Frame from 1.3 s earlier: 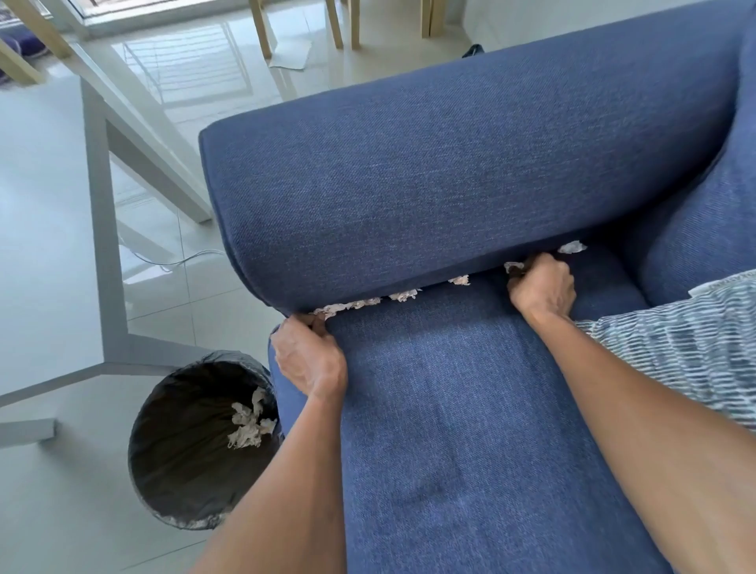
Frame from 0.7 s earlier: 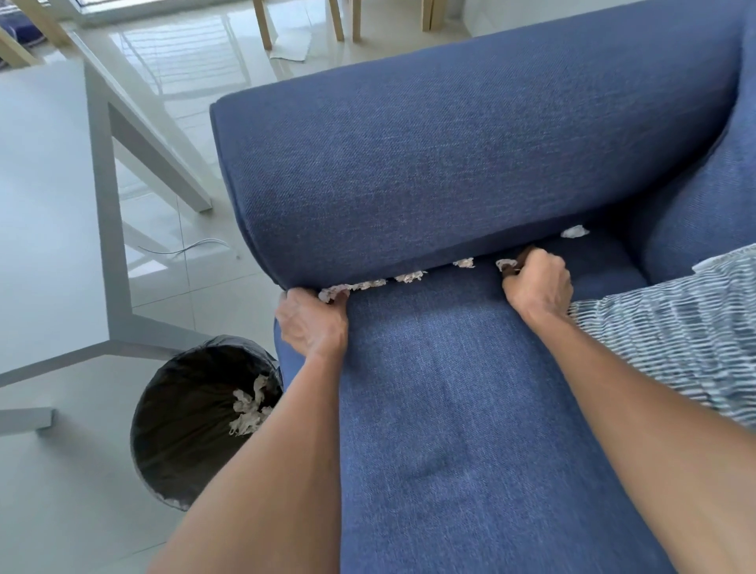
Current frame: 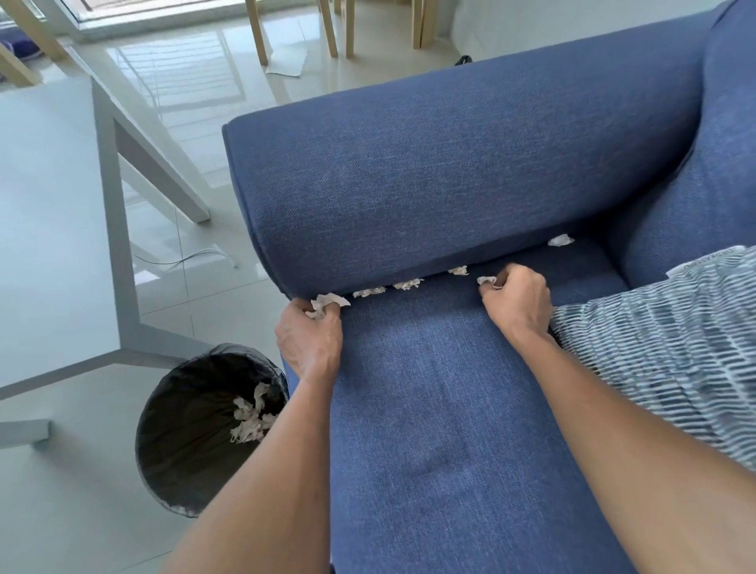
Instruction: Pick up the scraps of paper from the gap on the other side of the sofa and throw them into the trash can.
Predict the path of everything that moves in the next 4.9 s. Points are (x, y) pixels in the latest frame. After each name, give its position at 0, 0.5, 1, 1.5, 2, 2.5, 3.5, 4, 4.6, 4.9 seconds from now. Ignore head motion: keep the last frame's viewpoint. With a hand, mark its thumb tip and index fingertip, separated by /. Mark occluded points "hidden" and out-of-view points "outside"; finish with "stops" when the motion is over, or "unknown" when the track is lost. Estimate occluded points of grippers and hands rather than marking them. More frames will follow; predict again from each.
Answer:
crumpled white paper scrap: (327, 304) (245, 356) (128, 458) (135, 459) hidden hidden hidden hidden hidden hidden
crumpled white paper scrap: (487, 281) (364, 353) (212, 439) hidden hidden hidden hidden hidden hidden hidden
crumpled white paper scrap: (458, 271) (458, 271) (458, 271) (458, 271) (458, 271) (458, 271) (461, 270) (465, 277) (469, 299) (472, 318)
left hand: (329, 303)/(323, 309) (234, 356)/(238, 357) (115, 457)/(123, 462) (120, 457)/(122, 456) (176, 442)/(183, 443) (244, 369)/(250, 375) (374, 283)/(357, 306) (389, 276)/(360, 305) (369, 281)/(360, 295) (367, 291)/(366, 302)
right hand: (487, 284)/(497, 286) (360, 354)/(369, 344) (208, 433)/(217, 432) (220, 446)/(229, 435) (243, 440)/(243, 434) (361, 352)/(355, 353) (442, 268)/(460, 273) (455, 275)/(462, 280) (458, 296)/(463, 311) (461, 317)/(466, 328)

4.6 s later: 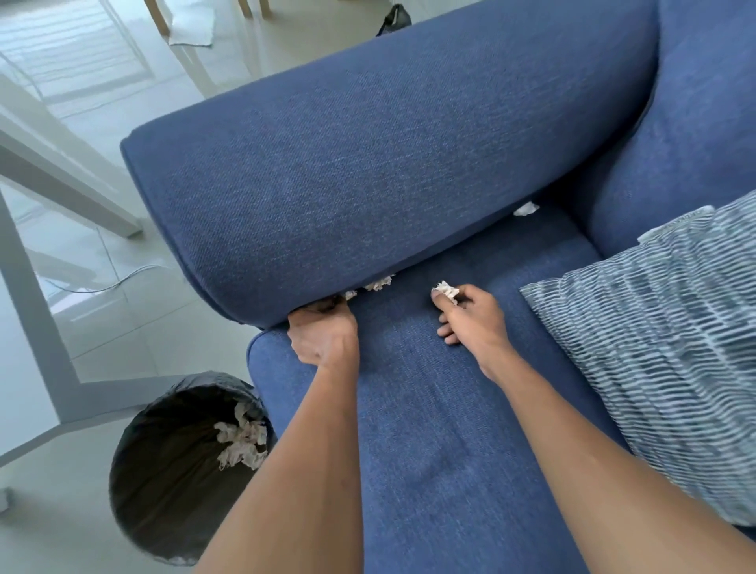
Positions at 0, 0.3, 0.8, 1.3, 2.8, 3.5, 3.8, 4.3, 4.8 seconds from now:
crumpled white paper scrap: (348, 295) (342, 304) (215, 422) (79, 568) hidden hidden hidden hidden hidden
crumpled white paper scrap: (445, 291) (452, 313) (349, 404) (176, 512) hidden hidden hidden hidden hidden
crumpled white paper scrap: (379, 283) (379, 283) (379, 283) (379, 283) (379, 283) (379, 283) (379, 283) (377, 287) (279, 413)
smooth white paper wad: (526, 209) (526, 209) (526, 209) (526, 209) (526, 209) (526, 209) (526, 209) (508, 226) (396, 360)
left hand: (338, 289)/(330, 305) (338, 303)/(339, 315) (201, 424)/(201, 429) (61, 571)/outside (330, 358)/(320, 348) (404, 279)/(373, 303) (395, 273)/(377, 292) (383, 275)/(378, 288) (289, 410)/(282, 401)
right hand: (435, 291)/(442, 304) (441, 314)/(447, 323) (341, 404)/(351, 406) (167, 517)/(188, 505) (440, 344)/(439, 330) (503, 231)/(527, 224) (518, 219)/(529, 219) (502, 228)/(498, 231) (401, 367)/(385, 364)

